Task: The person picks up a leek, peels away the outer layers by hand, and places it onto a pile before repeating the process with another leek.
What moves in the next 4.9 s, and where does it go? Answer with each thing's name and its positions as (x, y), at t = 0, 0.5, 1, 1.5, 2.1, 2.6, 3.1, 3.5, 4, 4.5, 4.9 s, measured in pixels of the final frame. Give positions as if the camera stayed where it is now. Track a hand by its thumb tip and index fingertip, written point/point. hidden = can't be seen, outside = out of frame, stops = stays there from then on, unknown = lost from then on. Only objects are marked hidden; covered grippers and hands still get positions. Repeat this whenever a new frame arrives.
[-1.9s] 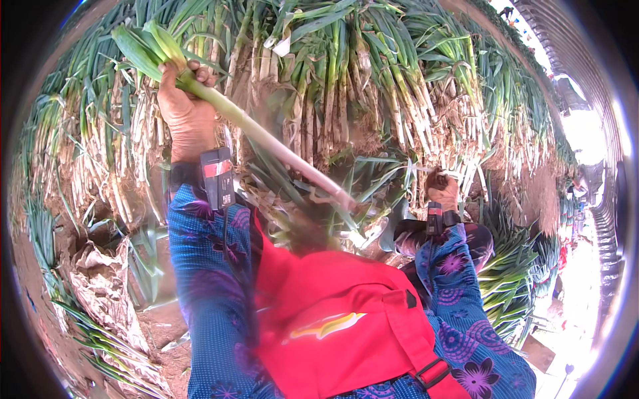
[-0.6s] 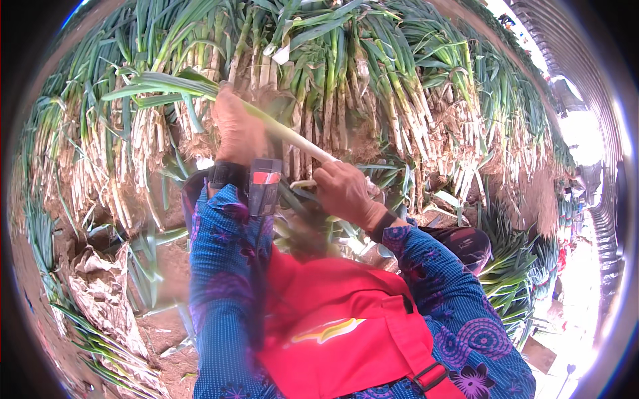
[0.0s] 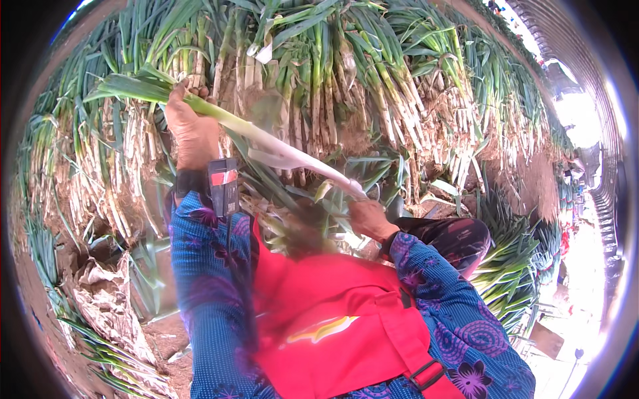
leek with long white stalk: (243, 128) (241, 119) (255, 121) (239, 126) (246, 119) (253, 125) (255, 130) (248, 134) (275, 133) (275, 127) (286, 134)
left hand: (184, 82)/(187, 80) (174, 93)/(179, 93) (172, 97)/(177, 97) (152, 103)/(157, 101) (211, 76)/(219, 73) (215, 75)/(228, 72) (188, 76)/(207, 64) (174, 88)/(193, 70) (236, 79)/(264, 69) (240, 81)/(264, 74) (251, 83)/(276, 77)
right hand: (350, 215)/(354, 211) (338, 157)/(325, 155) (336, 158)/(325, 154) (440, 175)/(436, 175) (330, 184)/(332, 178) (326, 184)/(330, 183) (365, 168)/(359, 169) (395, 172)/(387, 172) (313, 157)/(308, 147) (353, 143)/(347, 144) (310, 156)/(309, 155)

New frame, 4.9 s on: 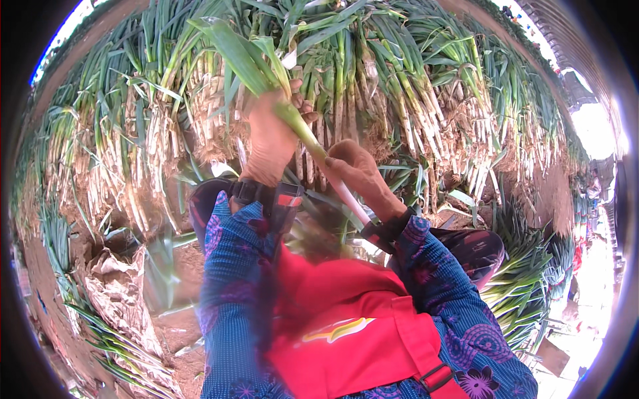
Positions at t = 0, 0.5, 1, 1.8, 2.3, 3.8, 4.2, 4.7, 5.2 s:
leek with long white stalk: (310, 140) (298, 136) (289, 134) (318, 129) (344, 138) (323, 146) (328, 145) (336, 146) (350, 129)
left hand: (277, 89)/(301, 85) (260, 87)/(279, 83) (238, 86)/(254, 83) (314, 102)/(322, 97) (323, 112)/(331, 106) (314, 106)/(314, 102) (297, 94)/(300, 91) (312, 103)/(317, 101) (370, 145)/(346, 133)
right hand: (332, 162)/(331, 161) (374, 150)/(371, 152) (422, 172)/(424, 159) (357, 191)/(361, 184) (359, 153)/(358, 137) (352, 136)/(349, 130) (410, 151)/(402, 143) (352, 184)/(347, 177) (358, 180)/(367, 176)

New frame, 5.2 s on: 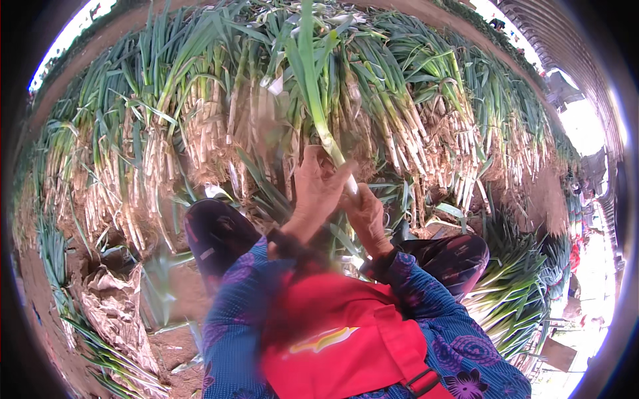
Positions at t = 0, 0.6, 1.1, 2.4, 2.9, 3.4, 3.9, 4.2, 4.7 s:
leek with long white stalk: (332, 150) (355, 159) (367, 172) (344, 167) (356, 178) (354, 182) (288, 156) (288, 160) (310, 176)
left hand: (350, 164)/(327, 153) (340, 152)/(345, 161) (352, 164)/(361, 165) (349, 155)/(351, 153) (360, 173)/(361, 168) (359, 178)/(361, 169) (283, 147)/(283, 136) (276, 146)/(274, 137) (308, 151)/(304, 148)
right hand: (341, 198)/(350, 193) (358, 205)/(351, 209) (384, 216)/(356, 230) (351, 212)/(351, 214) (366, 205)/(350, 213) (366, 201)/(358, 197) (382, 191)/(376, 193) (379, 213)/(382, 209) (344, 222)/(339, 215)

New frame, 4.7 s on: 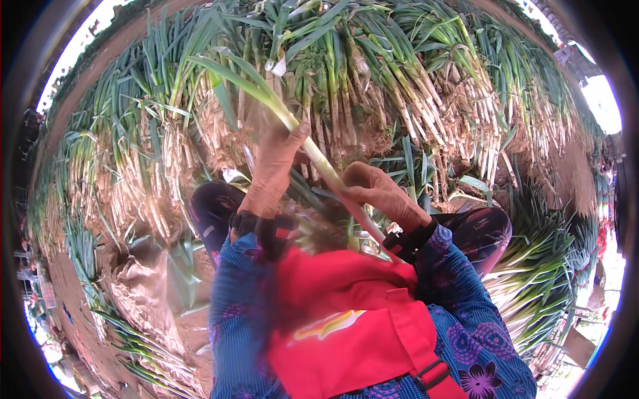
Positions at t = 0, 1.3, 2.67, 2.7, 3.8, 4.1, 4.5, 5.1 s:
leek with long white stalk: (310, 148) (315, 155) (273, 139) (274, 138) (261, 120) (263, 110) (302, 136) (306, 144)
left hand: (304, 123)/(303, 122) (318, 133)/(315, 132) (222, 94)/(233, 104) (219, 92)/(230, 103) (210, 94)/(225, 94) (224, 85)/(234, 84) (259, 94)/(278, 91) (273, 96)/(285, 98)
right hand: (346, 192)/(342, 186) (340, 190)/(338, 187) (351, 215)/(360, 208) (353, 215)/(362, 207) (337, 177)/(339, 156) (342, 179)/(340, 169) (350, 197)/(346, 189) (347, 209)/(348, 205)

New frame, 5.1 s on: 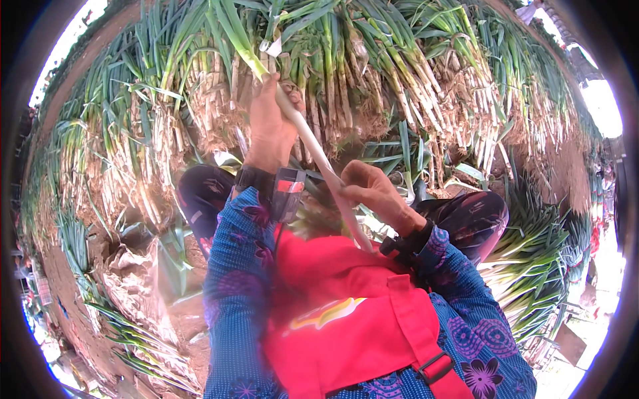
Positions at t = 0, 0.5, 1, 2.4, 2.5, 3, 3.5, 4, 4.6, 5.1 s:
leek with long white stalk: (300, 124) (289, 129) (296, 128) (277, 116) (282, 116) (291, 119) (284, 125) (272, 107) (538, 120) (556, 345)
left hand: (266, 75)/(278, 77) (259, 75)/(264, 81) (270, 73)/(273, 83) (227, 55)/(240, 56) (232, 55)/(247, 56) (243, 54)/(262, 54) (237, 51)/(260, 47) (236, 44)/(255, 42) (432, 113)/(429, 89) (318, 105)/(316, 98)
right hand: (342, 192)/(343, 188) (348, 191)/(351, 186) (337, 196)/(337, 190) (348, 208)/(342, 203) (352, 210)/(344, 207) (347, 220)/(340, 218) (344, 223)/(339, 230) (365, 184)/(364, 173) (511, 202)/(513, 171) (548, 337)/(550, 346)

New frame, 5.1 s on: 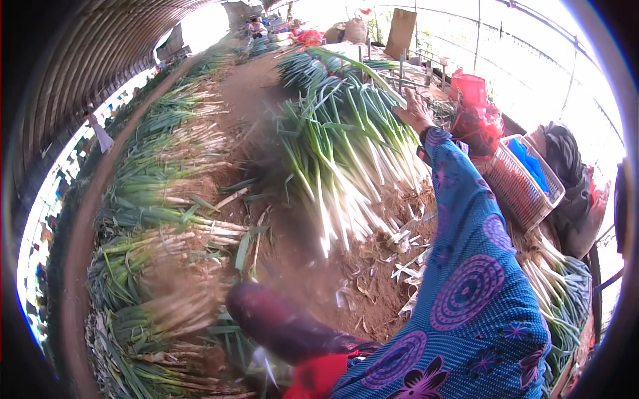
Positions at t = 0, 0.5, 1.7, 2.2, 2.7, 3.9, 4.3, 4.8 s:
leek with brownish stalk: hidden hidden (185, 374) (188, 379) (206, 367) (159, 357) outside outside
left hand: outside outside (213, 384)/(211, 389) (210, 377)/(213, 378) (204, 378)/(210, 373) (123, 370)/(124, 357) outside unknown
right hand: (380, 111)/(392, 95) (201, 289)/(190, 283) (207, 374)/(209, 372) (208, 366)/(211, 365) (228, 362)/(233, 366) (157, 360)/(157, 362) (182, 383)/(185, 388) (242, 296)/(241, 292)

